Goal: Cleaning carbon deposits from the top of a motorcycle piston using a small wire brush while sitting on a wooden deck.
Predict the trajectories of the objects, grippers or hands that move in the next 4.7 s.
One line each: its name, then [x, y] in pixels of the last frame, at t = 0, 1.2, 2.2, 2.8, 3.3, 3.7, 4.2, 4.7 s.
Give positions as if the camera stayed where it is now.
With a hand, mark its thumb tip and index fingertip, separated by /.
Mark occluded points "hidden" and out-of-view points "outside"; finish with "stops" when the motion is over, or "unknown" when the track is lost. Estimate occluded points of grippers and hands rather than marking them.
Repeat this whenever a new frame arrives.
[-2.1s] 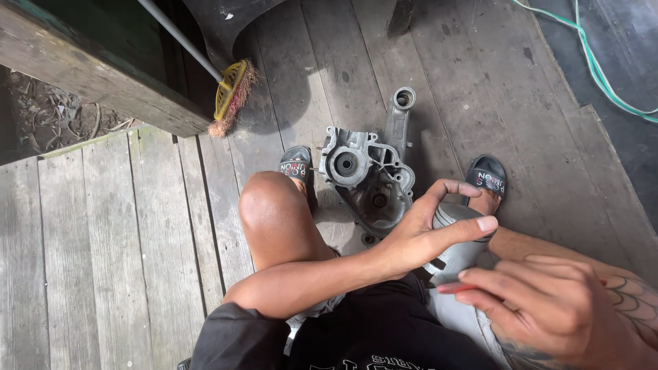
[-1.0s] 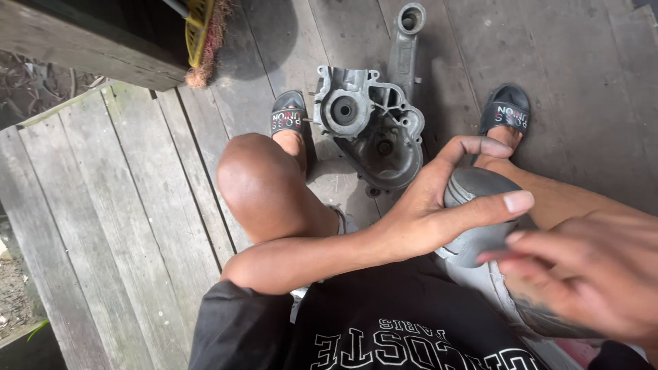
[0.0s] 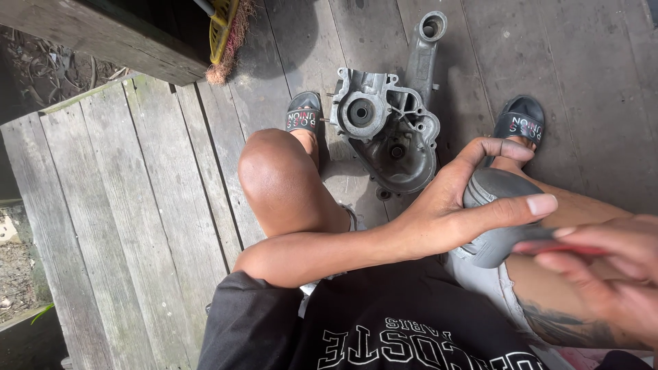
small red-handled wire brush: [550, 247] [564, 223] [563, 220] [580, 210] [575, 236] [577, 248] [588, 233] [584, 241]
left hand: [532, 212]/[526, 158] [522, 202]/[519, 157] [518, 197]/[517, 155] [507, 202]/[533, 155] [515, 216]/[540, 161] [528, 225]/[545, 161] [516, 215]/[539, 153] [526, 221]/[539, 158]
right hand: [549, 264]/[559, 229] [552, 236]/[583, 213] [546, 233]/[571, 213] [558, 223]/[588, 198] [562, 250]/[592, 222] [568, 263]/[604, 231] [578, 245]/[609, 220] [569, 251]/[600, 225]

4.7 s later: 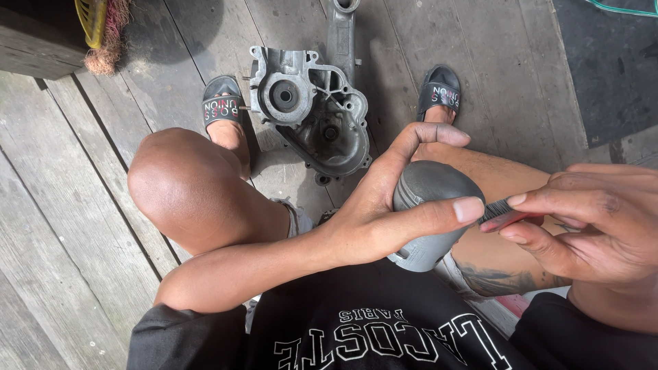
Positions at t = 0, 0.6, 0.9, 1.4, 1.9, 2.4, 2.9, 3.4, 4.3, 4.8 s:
gray metal piston: [434, 215] [437, 211] [445, 200] [449, 181] [448, 170] [440, 178] [441, 173] [450, 171] [457, 168] [451, 167]
small red-handled wire brush: [509, 217] [510, 221] [515, 221] [494, 202] [644, 172] [545, 231] [550, 200] [549, 198] [563, 182] [547, 175]
left hand: [459, 215]/[466, 142] [464, 215]/[463, 140] [473, 264]/[442, 121] [462, 228]/[430, 118] [446, 202]/[421, 116] [443, 218]/[430, 134] [459, 213]/[426, 117] [457, 208]/[426, 130] [443, 153]/[455, 148] [431, 160]/[421, 131]
right hand: [496, 228]/[522, 201] [500, 235]/[524, 202] [511, 239]/[534, 198] [482, 204]/[510, 185] outside/[646, 198] [549, 243]/[569, 206] [540, 212]/[568, 181] [532, 207]/[583, 182] [569, 194]/[565, 203] [554, 189]/[600, 167]

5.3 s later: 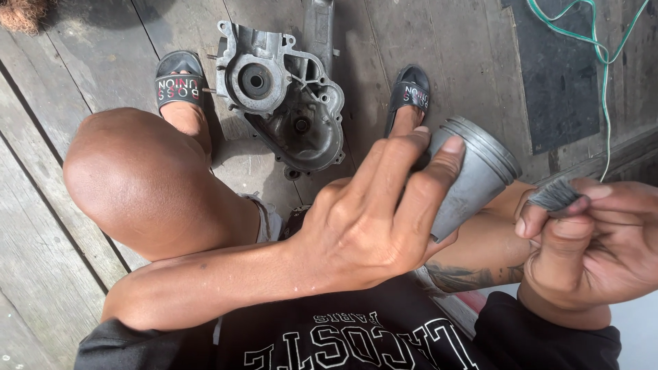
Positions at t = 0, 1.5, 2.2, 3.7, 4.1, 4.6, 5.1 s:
gray metal piston: [465, 175] [465, 187] [457, 188] [456, 174] [465, 164] [463, 164] [474, 164]
small red-handled wire brush: [563, 200] [537, 206] [527, 205] [516, 192] [522, 184] [528, 169] [605, 172]
left hand: [442, 191]/[442, 132] [439, 198]/[458, 179] [409, 168]/[449, 105] [455, 210]/[423, 127] [452, 152]/[471, 144] [465, 165]/[511, 175] [474, 163]/[510, 169]
right hand: [568, 209]/[599, 195] [541, 215]/[576, 201] [528, 212]/[568, 200] [519, 200]/[558, 190] [523, 195]/[562, 183] [531, 182]/[563, 166] [590, 214]/[609, 126]

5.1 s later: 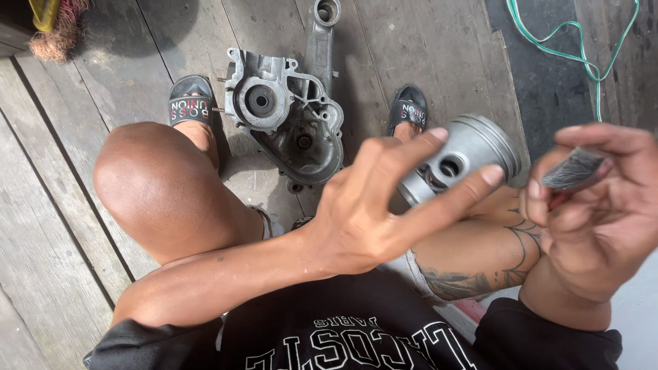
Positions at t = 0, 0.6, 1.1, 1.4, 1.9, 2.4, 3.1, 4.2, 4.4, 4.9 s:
gray metal piston: [459, 166] [501, 210] [465, 214] [457, 192] [457, 184] [459, 186] [443, 167] [467, 183] [467, 188] [469, 192]
small red-handled wire brush: [578, 173] [631, 204] [600, 219] [543, 217] [531, 198] [527, 205] [496, 194] [537, 209] [544, 213] [546, 207]
left hand: [460, 166]/[490, 169] [465, 296]/[451, 112] [444, 225]/[481, 217] [454, 232]/[480, 138] [456, 223]/[480, 130] [470, 248]/[473, 134] [448, 196]/[443, 131] [456, 225]/[463, 152] [446, 217]/[459, 167] [439, 219]/[456, 179]
right hand: [566, 210]/[580, 131] [530, 257]/[575, 137] [515, 270]/[628, 144] [539, 231]/[582, 206] [527, 207]/[570, 195] [523, 212]/[562, 198] [493, 200]/[528, 199] [548, 219]/[581, 197] [547, 221]/[589, 204] [547, 215]/[590, 204]

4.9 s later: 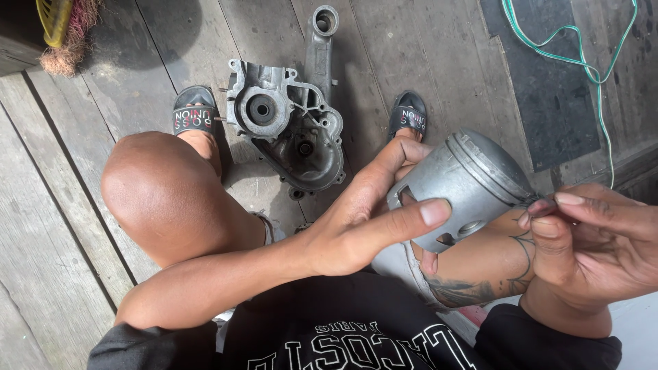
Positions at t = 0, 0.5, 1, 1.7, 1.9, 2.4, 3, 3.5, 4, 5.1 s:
gray metal piston: [459, 191] [453, 183] [444, 179] [446, 177] [445, 179] [457, 197] [453, 195] [448, 182] [435, 163] [456, 196]
small red-handled wire brush: [539, 207] [526, 205] [515, 205] [520, 198] [520, 194] [529, 212] [522, 206] [515, 196] [501, 191] [534, 215]
left hand: [431, 217]/[448, 180] [453, 239]/[425, 149] [440, 167]/[449, 173] [457, 226]/[414, 145] [451, 225]/[419, 153] [418, 198]/[425, 192] [406, 184]/[443, 179] [449, 225]/[422, 153] [409, 159]/[422, 149] [413, 200]/[422, 190]
right hand: [540, 215]/[580, 203] [523, 212]/[561, 201] [507, 213]/[543, 199] [526, 210]/[567, 197] [520, 203]/[562, 192] [528, 219]/[564, 202] [522, 211]/[560, 205] [515, 200]/[549, 201] [494, 190]/[527, 195] [531, 221]/[570, 206]

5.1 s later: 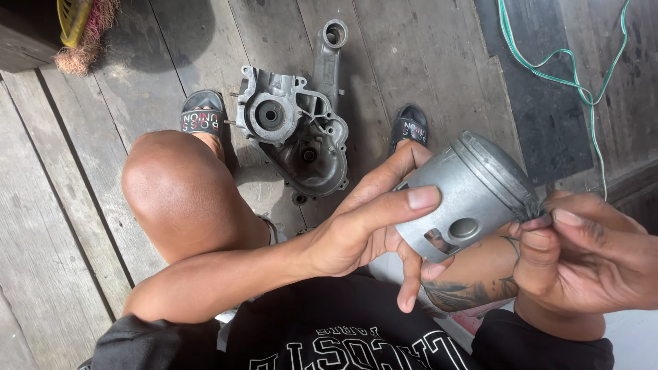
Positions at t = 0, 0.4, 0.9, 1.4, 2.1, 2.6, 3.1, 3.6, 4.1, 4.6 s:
gray metal piston: [465, 196] [467, 205] [465, 190] [450, 174] [461, 179] [466, 198] [472, 202] [474, 205] [470, 199] [453, 185]
small red-handled wire brush: [535, 220] [536, 227] [532, 212] [513, 201] [542, 233] [542, 211] [548, 217] [547, 220] [541, 219] [523, 212]
left hand: [424, 199]/[431, 191] [419, 196]/[460, 189] [446, 228]/[446, 167] [436, 172]/[442, 160] [460, 218]/[443, 160] [436, 208]/[434, 195] [427, 198]/[446, 181] [438, 224]/[441, 195] [466, 256]/[435, 173] [442, 191]/[440, 169]
right hand: [532, 226]/[570, 211] [530, 233]/[565, 217] [530, 221]/[562, 204] [506, 206]/[547, 203] [563, 238]/[574, 209] [557, 218]/[589, 198] [550, 226]/[588, 217] [545, 227]/[590, 224] [540, 229]/[584, 224] [523, 221]/[564, 219]

